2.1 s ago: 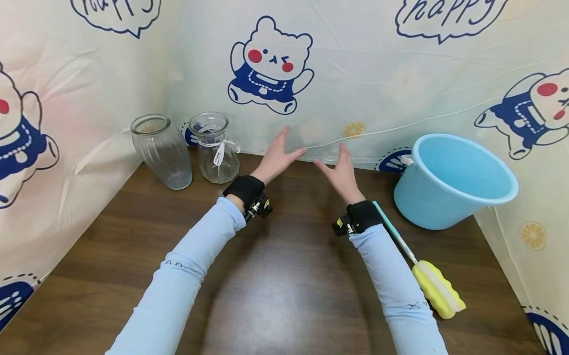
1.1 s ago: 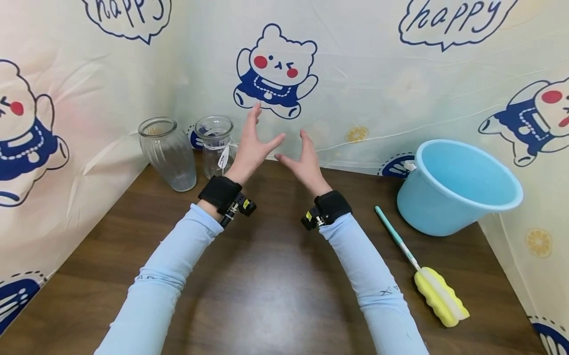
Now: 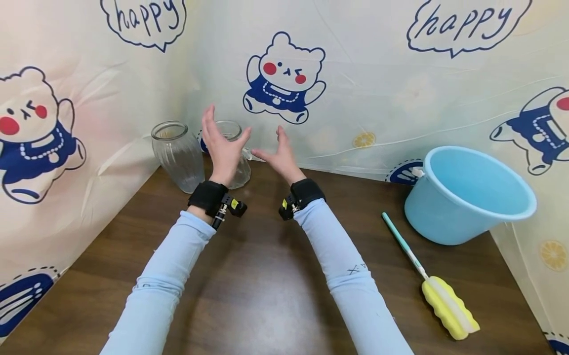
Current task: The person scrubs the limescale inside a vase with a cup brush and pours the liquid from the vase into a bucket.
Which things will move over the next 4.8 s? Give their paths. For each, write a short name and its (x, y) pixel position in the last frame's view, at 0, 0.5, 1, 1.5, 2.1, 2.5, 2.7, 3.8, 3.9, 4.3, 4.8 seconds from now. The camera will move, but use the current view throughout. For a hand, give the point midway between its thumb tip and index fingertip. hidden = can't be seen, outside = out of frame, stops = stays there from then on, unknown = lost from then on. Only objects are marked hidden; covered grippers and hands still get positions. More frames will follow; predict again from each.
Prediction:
clear glass vase with white ribbon: (231, 156) (231, 156) (231, 156) (228, 155) (229, 157) (230, 161) (231, 162) (241, 172) (242, 173) (252, 175) (268, 177)
left hand: (223, 115) (212, 127) (208, 138) (215, 142) (216, 145) (217, 146) (219, 147) (231, 157) (232, 157) (242, 160) (259, 159)
right hand: (258, 137) (250, 145) (245, 149) (244, 155) (239, 156) (234, 157) (234, 157) (233, 163) (234, 164) (243, 166) (261, 167)

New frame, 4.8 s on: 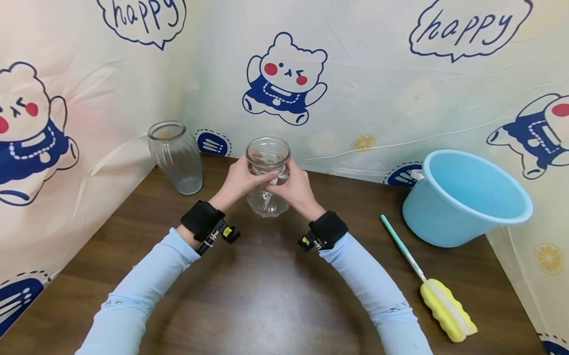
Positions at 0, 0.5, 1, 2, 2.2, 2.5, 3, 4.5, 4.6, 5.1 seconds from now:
clear glass vase with white ribbon: (269, 178) (289, 185) (312, 211) (316, 248) stops
left hand: (260, 161) (282, 169) (304, 197) (313, 235) (310, 238) stops
right hand: (261, 168) (283, 178) (306, 205) (311, 242) (311, 244) (311, 245) (310, 246) (351, 238) (355, 236) (366, 223)

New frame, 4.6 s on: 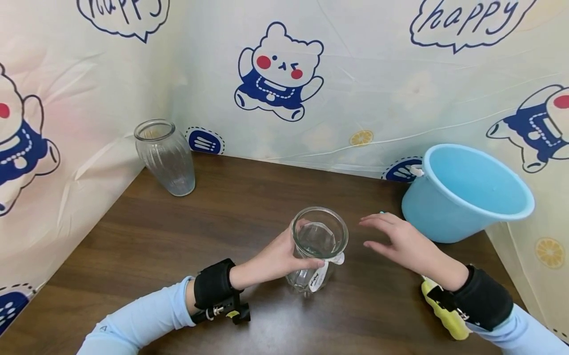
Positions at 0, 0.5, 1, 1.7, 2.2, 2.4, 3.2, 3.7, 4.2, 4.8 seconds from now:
yellow sponge cup brush with teal handle: (427, 279) (427, 279) (427, 279) (427, 279) (427, 279) (426, 278) (427, 277) (435, 274) (445, 274) (452, 273)
right hand: (356, 237) (367, 223) (375, 217) (383, 220) (382, 228) (383, 230) (387, 236) (394, 228) (409, 222) (418, 220)

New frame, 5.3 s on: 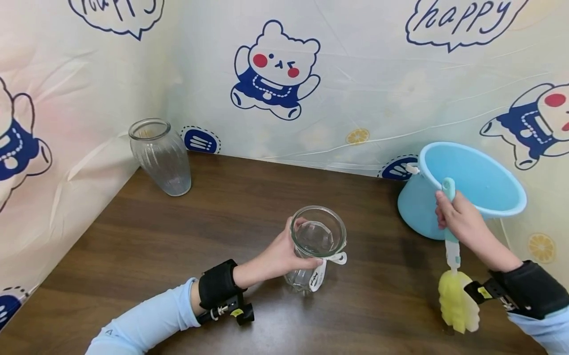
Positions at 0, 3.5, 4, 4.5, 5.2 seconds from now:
yellow sponge cup brush with teal handle: (453, 257) hidden hidden (372, 175) (357, 195)

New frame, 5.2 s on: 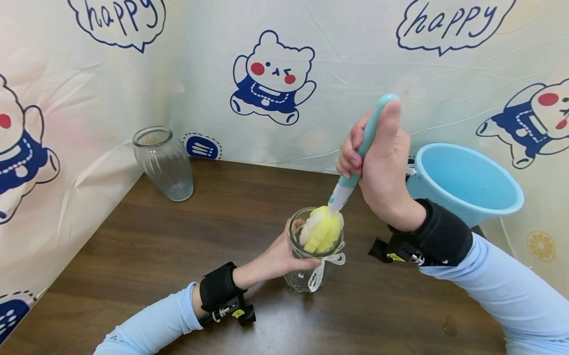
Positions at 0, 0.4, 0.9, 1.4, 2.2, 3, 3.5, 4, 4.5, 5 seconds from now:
yellow sponge cup brush with teal handle: (342, 193) (334, 203) (324, 213) (319, 226) (327, 202) (333, 206) (322, 228) (333, 210) (345, 201) (339, 209)
right hand: (366, 124) (346, 147) (317, 165) (307, 178) (331, 140) (354, 135) (330, 169) (361, 145) (385, 127) (378, 142)

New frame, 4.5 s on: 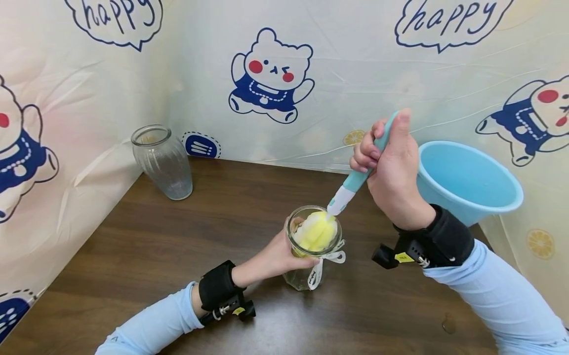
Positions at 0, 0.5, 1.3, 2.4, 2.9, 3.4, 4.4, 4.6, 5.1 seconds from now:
yellow sponge cup brush with teal handle: (342, 199) (337, 207) (323, 226) (336, 210) (325, 222) (318, 229) (330, 216) (323, 225) (312, 238)
right hand: (382, 124) (375, 140) (350, 167) (388, 156) (361, 173) (346, 181) (376, 183) (359, 204) (324, 231)

